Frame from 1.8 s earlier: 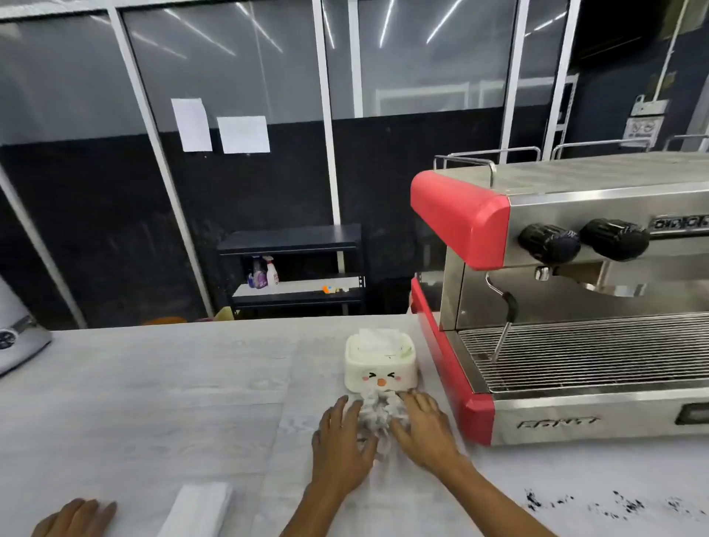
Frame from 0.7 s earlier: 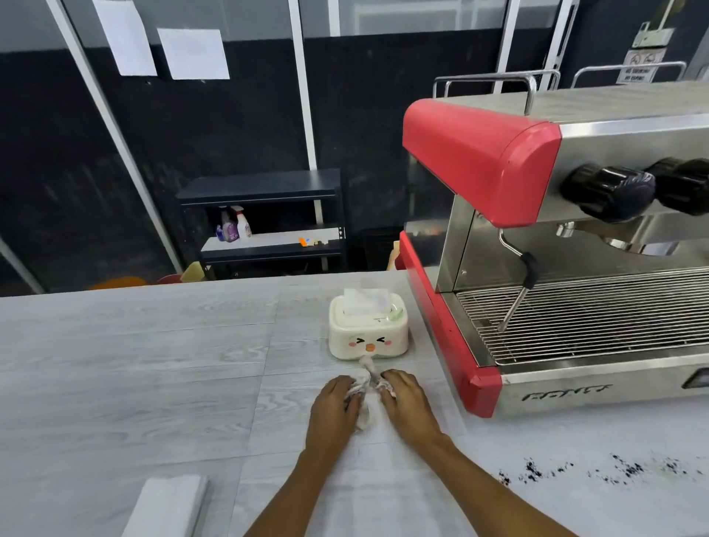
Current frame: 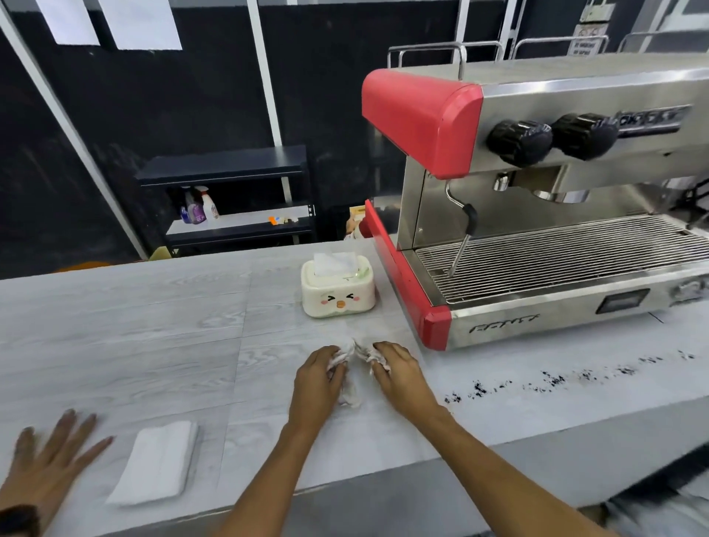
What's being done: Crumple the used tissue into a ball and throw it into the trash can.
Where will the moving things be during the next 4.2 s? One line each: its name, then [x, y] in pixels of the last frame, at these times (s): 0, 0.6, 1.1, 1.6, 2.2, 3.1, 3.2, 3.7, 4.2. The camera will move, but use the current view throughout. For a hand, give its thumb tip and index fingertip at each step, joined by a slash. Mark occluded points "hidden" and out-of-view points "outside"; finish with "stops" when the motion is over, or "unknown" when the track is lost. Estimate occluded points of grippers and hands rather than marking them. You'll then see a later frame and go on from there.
crumpled used tissue: [354, 361] [422, 383] [587, 422] outside outside outside outside outside [683, 405]
left hand: [341, 365]/[338, 349] [408, 391]/[404, 370] [581, 435]/[571, 411] outside outside outside outside outside [706, 396]/[694, 392]
right hand: [375, 363]/[376, 345] [449, 389]/[450, 368] [631, 438]/[631, 413] outside outside outside outside outside outside/[705, 388]

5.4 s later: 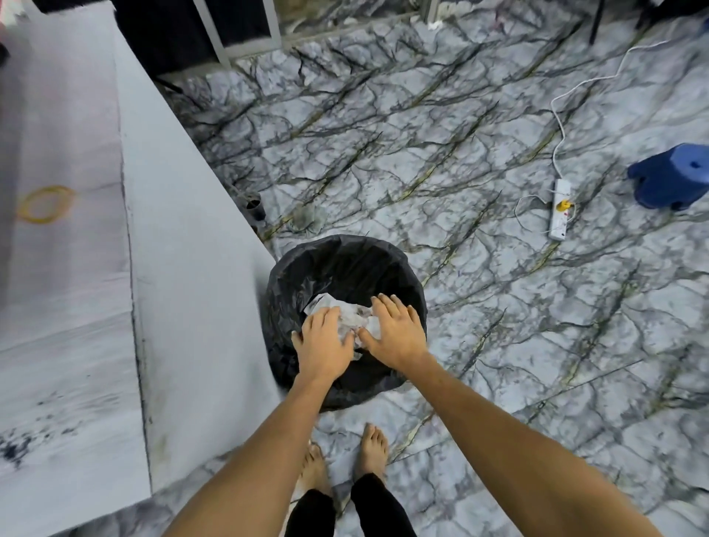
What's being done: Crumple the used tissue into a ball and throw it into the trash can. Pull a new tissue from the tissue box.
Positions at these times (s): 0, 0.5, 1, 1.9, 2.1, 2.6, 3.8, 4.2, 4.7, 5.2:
left hand: [351, 331]/[337, 309] [316, 322]/[298, 289] [133, 342]/[106, 293] outside outside outside outside outside outside outside
right hand: [361, 327]/[376, 295] [354, 334]/[381, 282] [190, 319]/[232, 235] outside outside outside outside outside outside outside

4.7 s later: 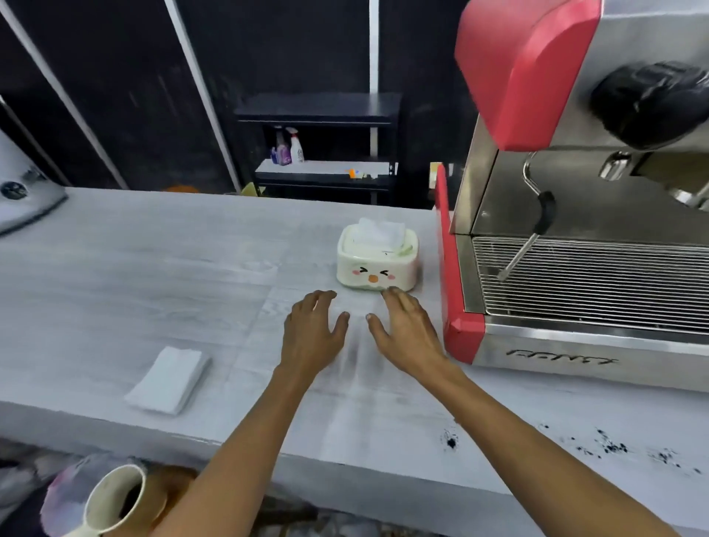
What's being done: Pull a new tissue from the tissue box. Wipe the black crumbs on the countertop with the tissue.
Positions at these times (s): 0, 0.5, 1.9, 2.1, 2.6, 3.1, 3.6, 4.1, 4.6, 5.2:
flat white tissue: [379, 234] [379, 234] [369, 231] [360, 257] [391, 396] [400, 432] [404, 418] [426, 417] [442, 420] [480, 421]
left hand: [345, 314]/[333, 295] [355, 250]/[343, 231] [359, 257]/[343, 231] [348, 286]/[335, 260] [348, 368]/[346, 339] [365, 391]/[367, 364] [378, 400]/[376, 365] [384, 398]/[378, 362] [392, 402]/[382, 363] [403, 409]/[392, 367]
right hand: [372, 314]/[386, 288] [384, 238]/[404, 227] [393, 225]/[395, 222] [385, 255]/[390, 244] [422, 395]/[420, 387] [440, 437]/[458, 444] [406, 444]/[408, 416] [424, 442]/[438, 414] [435, 445]/[442, 415] [478, 446]/[479, 419]

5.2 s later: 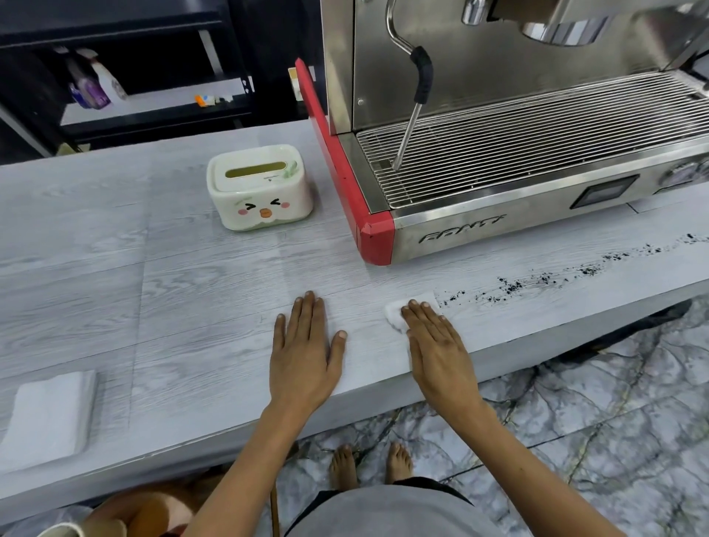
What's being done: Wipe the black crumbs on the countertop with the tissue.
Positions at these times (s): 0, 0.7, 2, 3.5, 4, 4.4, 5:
flat white tissue: [410, 312] [395, 314] [417, 309] [454, 300] [465, 304] [448, 308] [464, 293]
left hand: [339, 332]/[316, 297] [366, 327]/[343, 294] [398, 325]/[376, 290] [398, 324]/[376, 289] [422, 316]/[396, 284] stops
right hand: [414, 334]/[408, 311] [399, 336]/[396, 309] [418, 334]/[416, 307] [465, 322]/[453, 301] [479, 314]/[465, 296] [451, 330]/[446, 305] [465, 314]/[460, 290]

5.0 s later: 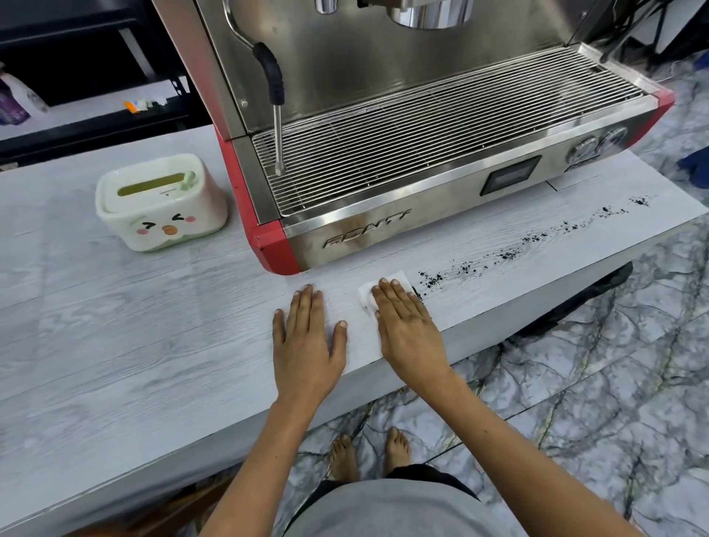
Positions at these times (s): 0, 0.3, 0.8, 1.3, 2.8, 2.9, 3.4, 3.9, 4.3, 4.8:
flat white tissue: [382, 293] [402, 287] [369, 307] [402, 284] [424, 277] [429, 275] [433, 277] [432, 280] [449, 267] [464, 258]
left hand: [339, 323]/[314, 291] [350, 320]/[326, 289] [353, 320]/[333, 289] [354, 319]/[333, 288] [384, 312]/[360, 280] [385, 312]/[361, 280] [389, 308]/[364, 278] [388, 310]/[364, 278] [388, 310]/[362, 278] [405, 307]/[381, 274]
right hand: [384, 315]/[380, 290] [413, 316]/[399, 286] [381, 327]/[368, 300] [415, 310]/[402, 279] [426, 298]/[421, 275] [433, 297]/[426, 273] [444, 292]/[432, 274] [430, 304]/[427, 280] [450, 287]/[443, 269] [468, 276]/[458, 259]

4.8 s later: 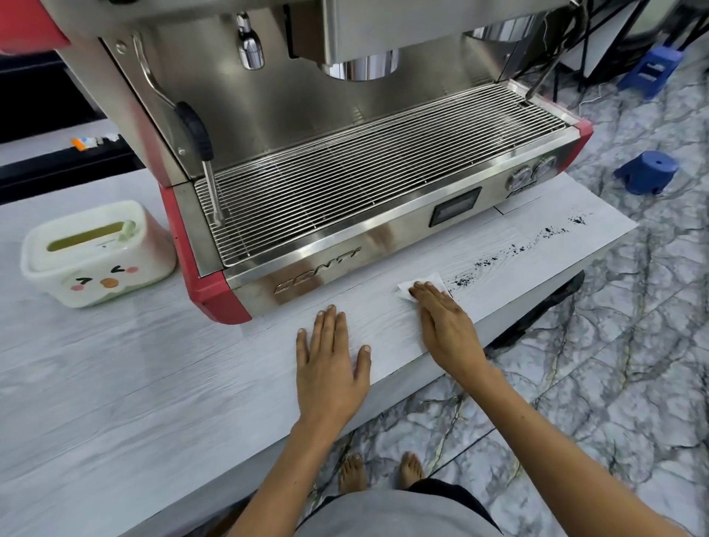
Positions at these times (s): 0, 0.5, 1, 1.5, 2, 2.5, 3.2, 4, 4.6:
flat white tissue: [420, 289] [391, 305] [412, 292] [431, 282] [402, 295] [432, 280] [429, 295] [450, 288] [460, 276]
left hand: [364, 345]/[338, 312] [380, 333]/[354, 303] [379, 334]/[354, 303] [383, 333]/[358, 302] [388, 333]/[362, 301] [398, 329]/[372, 298] [412, 325]/[386, 294] [420, 318]/[388, 288] [425, 316]/[398, 285]
right hand: [425, 307]/[415, 290] [400, 327]/[388, 309] [418, 312]/[408, 293] [439, 296]/[427, 280] [410, 315]/[400, 295] [437, 300]/[430, 281] [445, 311]/[431, 289] [459, 311]/[446, 290] [472, 292]/[456, 276]

